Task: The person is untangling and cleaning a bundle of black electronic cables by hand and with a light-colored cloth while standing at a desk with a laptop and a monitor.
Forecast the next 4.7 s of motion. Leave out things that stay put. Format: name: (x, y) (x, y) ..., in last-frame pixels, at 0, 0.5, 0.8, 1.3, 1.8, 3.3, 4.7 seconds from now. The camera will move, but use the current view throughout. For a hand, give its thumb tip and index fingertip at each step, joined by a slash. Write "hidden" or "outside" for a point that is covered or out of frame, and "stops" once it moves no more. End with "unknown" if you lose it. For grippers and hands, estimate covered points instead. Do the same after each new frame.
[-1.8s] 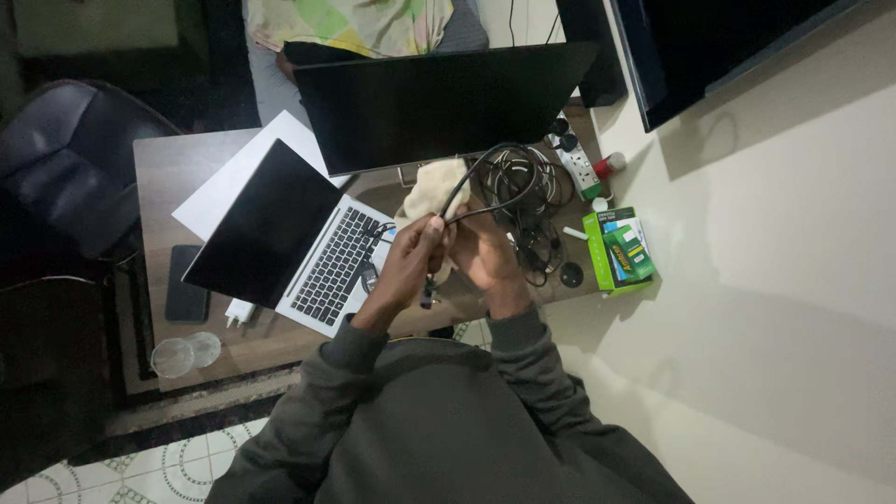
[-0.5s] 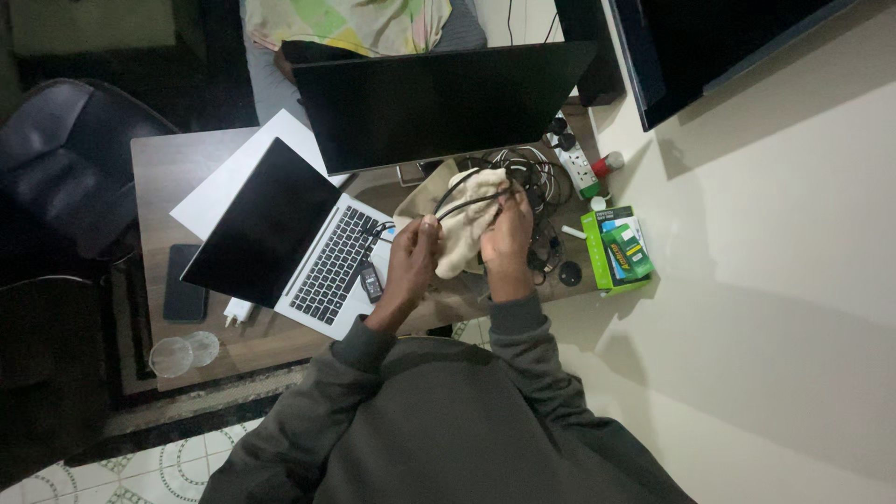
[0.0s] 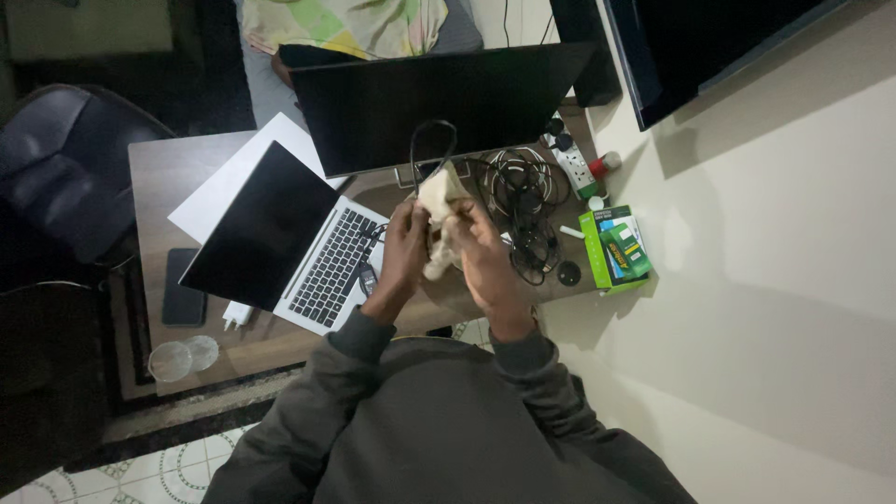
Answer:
black power cable with white tag: (424, 171) (430, 139) (427, 182) (451, 192) (444, 194) (409, 129) (385, 147)
cream cloth: (441, 210) (428, 195) (451, 210) (455, 215) (455, 208) (438, 230) (438, 228)
left hand: (419, 205)/(433, 204) (420, 210)/(432, 198) (430, 215)/(449, 216) (445, 226)/(449, 229) (444, 235)/(447, 253) (415, 128)/(422, 134) (415, 160)/(426, 160)
right hand: (456, 221)/(444, 209) (428, 236)/(435, 208) (446, 239)/(465, 207) (481, 207)/(471, 201) (476, 194)/(471, 193) (448, 261)/(440, 244) (450, 249)/(436, 244)

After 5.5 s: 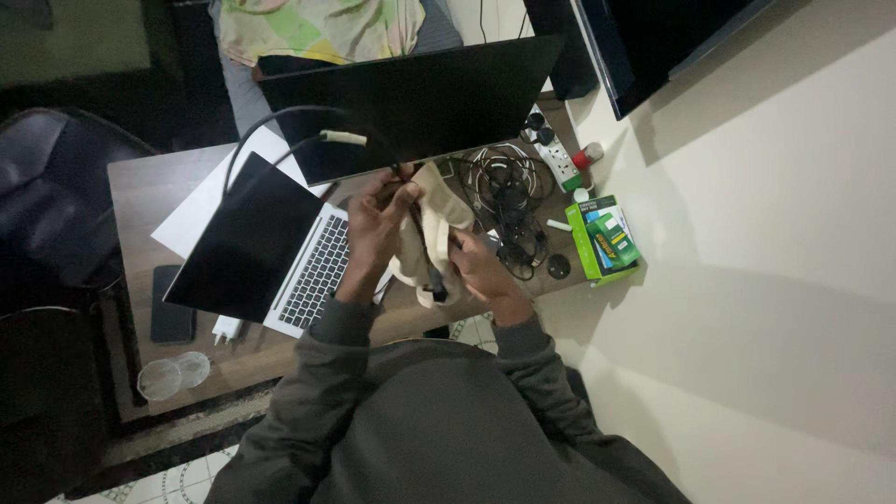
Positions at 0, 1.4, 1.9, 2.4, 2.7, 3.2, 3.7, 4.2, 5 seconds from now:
black power cable with white tag: (375, 144) (338, 156) (355, 151) (362, 161) (388, 165) (375, 175) (375, 174) (364, 175) (383, 181)
cream cloth: (434, 228) (434, 239) (438, 240) (436, 245) (439, 245) (450, 240) (442, 229) (439, 228) (432, 236)
left hand: (412, 190)/(410, 172) (356, 166)/(355, 145) (373, 175)/(371, 144) (357, 174)/(381, 157) (413, 204)/(406, 177) (399, 205)/(396, 188) (411, 207)/(406, 190) (399, 203)/(397, 185) (401, 207)/(403, 185)
right hand: (440, 238)/(425, 231) (458, 232)/(433, 230) (439, 263)/(431, 252) (432, 264)/(418, 256) (443, 252)/(429, 237) (471, 220)/(463, 207) (449, 212)/(455, 204) (444, 221)/(454, 208) (430, 250)/(417, 235)

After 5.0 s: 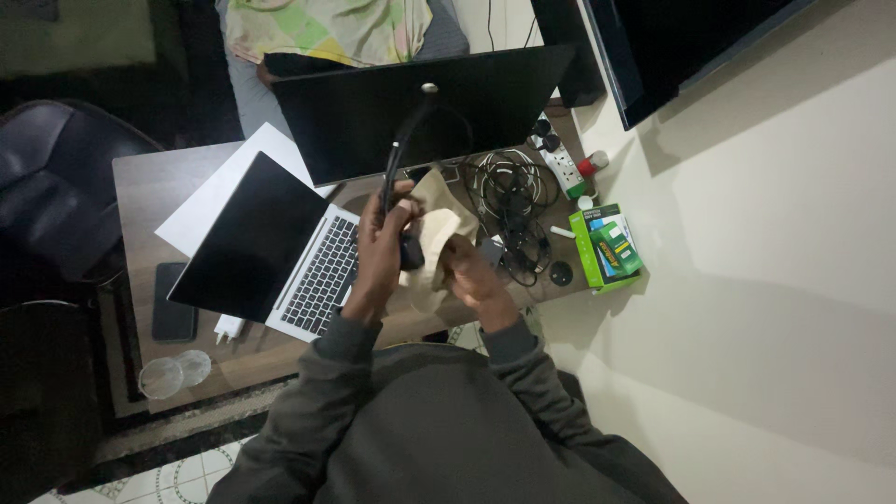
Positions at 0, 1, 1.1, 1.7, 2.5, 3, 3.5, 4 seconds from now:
black power cable with white tag: (389, 179) (424, 170) (417, 169) (381, 172) (394, 184) (392, 184) (383, 179) (376, 189)
left hand: (406, 205)/(409, 184) (413, 221)/(420, 203) (409, 211)/(416, 193) (383, 199)/(399, 190) (405, 203)/(415, 209) (406, 210)/(409, 194) (397, 207)/(399, 181) (392, 200)/(390, 181)
right hand: (433, 249)/(420, 234) (455, 232)/(444, 216) (454, 228)/(444, 213) (467, 238)/(459, 227) (452, 236)/(445, 230) (428, 233)/(423, 218) (428, 238)/(427, 221) (436, 236)/(436, 220)

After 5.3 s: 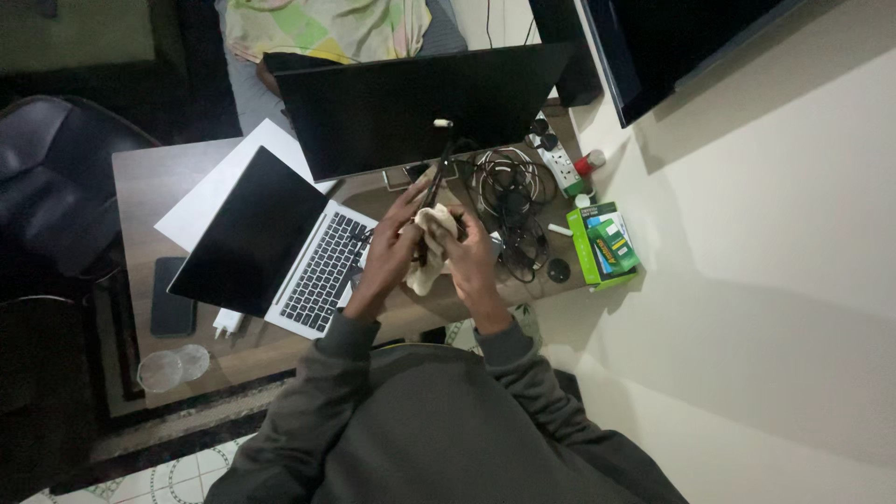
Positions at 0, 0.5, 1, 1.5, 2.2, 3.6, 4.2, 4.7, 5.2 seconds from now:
black power cable with white tag: (434, 189) (437, 194) (461, 201) (451, 189) (445, 164) (435, 158) (440, 172) (434, 180) (473, 210)
cream cloth: (433, 235) (433, 236) (445, 220) (434, 226) (436, 224) (454, 216) (456, 211) (445, 225) (464, 216)
left hand: (415, 225)/(432, 207) (411, 226)/(426, 210) (432, 238)/(446, 213) (418, 229)/(421, 227) (415, 214)/(413, 183) (425, 213)/(434, 204) (429, 218)/(432, 226) (426, 217)/(438, 223) (433, 235)/(437, 238)
right hand: (437, 226)/(443, 211) (425, 234)/(431, 218) (483, 199)/(477, 192) (448, 212)/(451, 196) (446, 204)/(448, 194) (479, 182)/(466, 165) (502, 171)/(480, 147) (476, 185)/(442, 174) (517, 159)/(504, 149)

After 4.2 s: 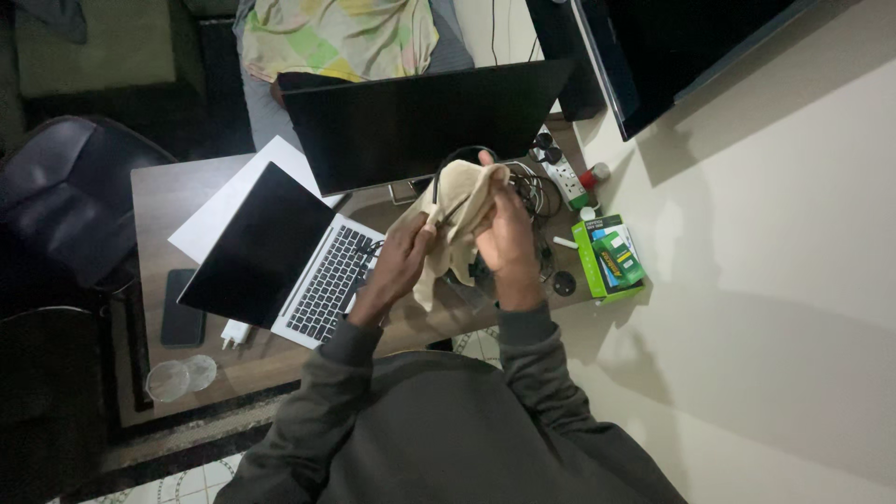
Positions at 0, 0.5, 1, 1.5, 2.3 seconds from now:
black power cable with white tag: (438, 179) (434, 187) (473, 216) (449, 192) (442, 191)
left hand: (429, 224)/(433, 232) (427, 223)/(439, 229) (434, 241)/(439, 244) (431, 236)/(438, 240) (415, 215)/(426, 214)
right hand: (498, 176)/(478, 154) (475, 191)/(442, 181) (514, 164)/(502, 156) (490, 163)/(485, 143) (503, 176)/(481, 153)

